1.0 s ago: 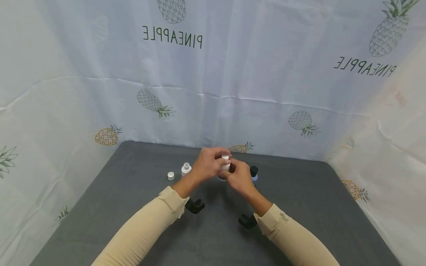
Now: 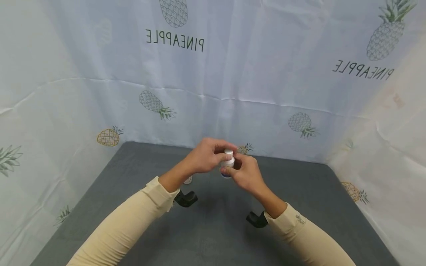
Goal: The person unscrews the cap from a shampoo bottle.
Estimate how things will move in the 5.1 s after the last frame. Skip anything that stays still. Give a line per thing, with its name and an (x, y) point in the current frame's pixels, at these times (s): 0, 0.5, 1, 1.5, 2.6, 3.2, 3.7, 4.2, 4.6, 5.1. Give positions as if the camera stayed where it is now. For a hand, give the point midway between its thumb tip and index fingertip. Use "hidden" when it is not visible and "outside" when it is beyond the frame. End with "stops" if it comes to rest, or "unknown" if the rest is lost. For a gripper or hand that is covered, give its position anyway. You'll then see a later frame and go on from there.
right hand: (222, 166) (222, 163) (223, 159) (225, 156) (224, 160) (223, 162) stops

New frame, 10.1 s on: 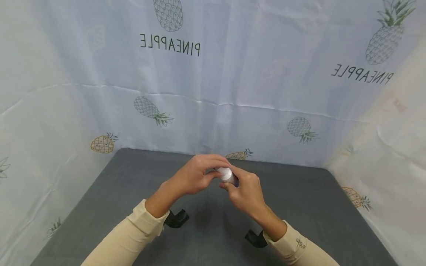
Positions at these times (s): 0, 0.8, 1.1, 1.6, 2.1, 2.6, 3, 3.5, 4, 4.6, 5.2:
right hand: (221, 178) (222, 179) (222, 179) (221, 178) (222, 182) (223, 184) (225, 185) (225, 185) (226, 186) (227, 185) (227, 181)

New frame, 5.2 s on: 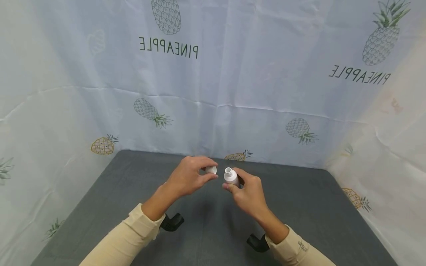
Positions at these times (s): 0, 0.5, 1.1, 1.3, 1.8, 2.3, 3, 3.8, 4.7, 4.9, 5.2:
small white shampoo bottle with dark label: (232, 179) (231, 177) (230, 177) (229, 177) (226, 177) (224, 178) (223, 180) (222, 183) (221, 186) stops
white screw cap: (211, 170) (212, 170) (213, 169) (212, 169) (212, 169) (211, 169) (210, 171) (210, 174) (211, 178) stops
right hand: (225, 181) (225, 178) (224, 177) (223, 177) (221, 178) (219, 179) (218, 180) (217, 183) (218, 186) stops

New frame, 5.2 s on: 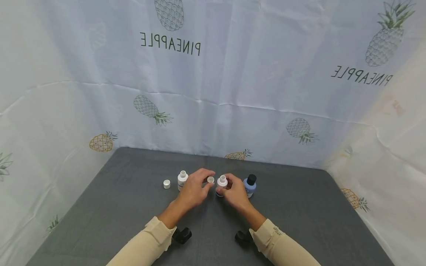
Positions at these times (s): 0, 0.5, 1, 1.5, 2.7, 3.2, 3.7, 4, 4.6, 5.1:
white screw cap: (210, 180) (209, 183) (208, 186) (206, 187) (206, 189) stops
left hand: (214, 181) (212, 183) (210, 186) (209, 188) (210, 189) (217, 183) (225, 180) (230, 178) (241, 178) (248, 177)
right hand: (218, 186) (218, 187) (217, 187) (217, 188) (221, 186) (225, 187) (231, 187) (237, 186) (247, 185) (251, 181)

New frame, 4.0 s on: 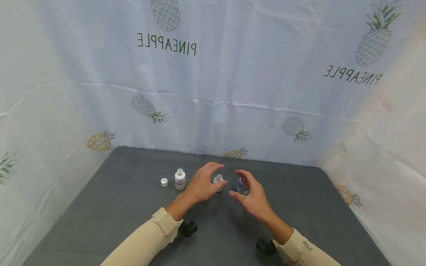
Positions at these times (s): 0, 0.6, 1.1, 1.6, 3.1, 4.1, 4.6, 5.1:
blue bottle with black cap: (243, 185) (243, 185) (243, 185) (243, 185) (245, 181) (247, 181) (248, 181) (248, 178)
left hand: (226, 176) (236, 175) (243, 174) (247, 176) (248, 175) (252, 177) (254, 175) (254, 172)
right hand: (233, 183) (242, 181) (246, 178) (249, 178) (247, 185) (246, 187) (247, 184) (246, 179)

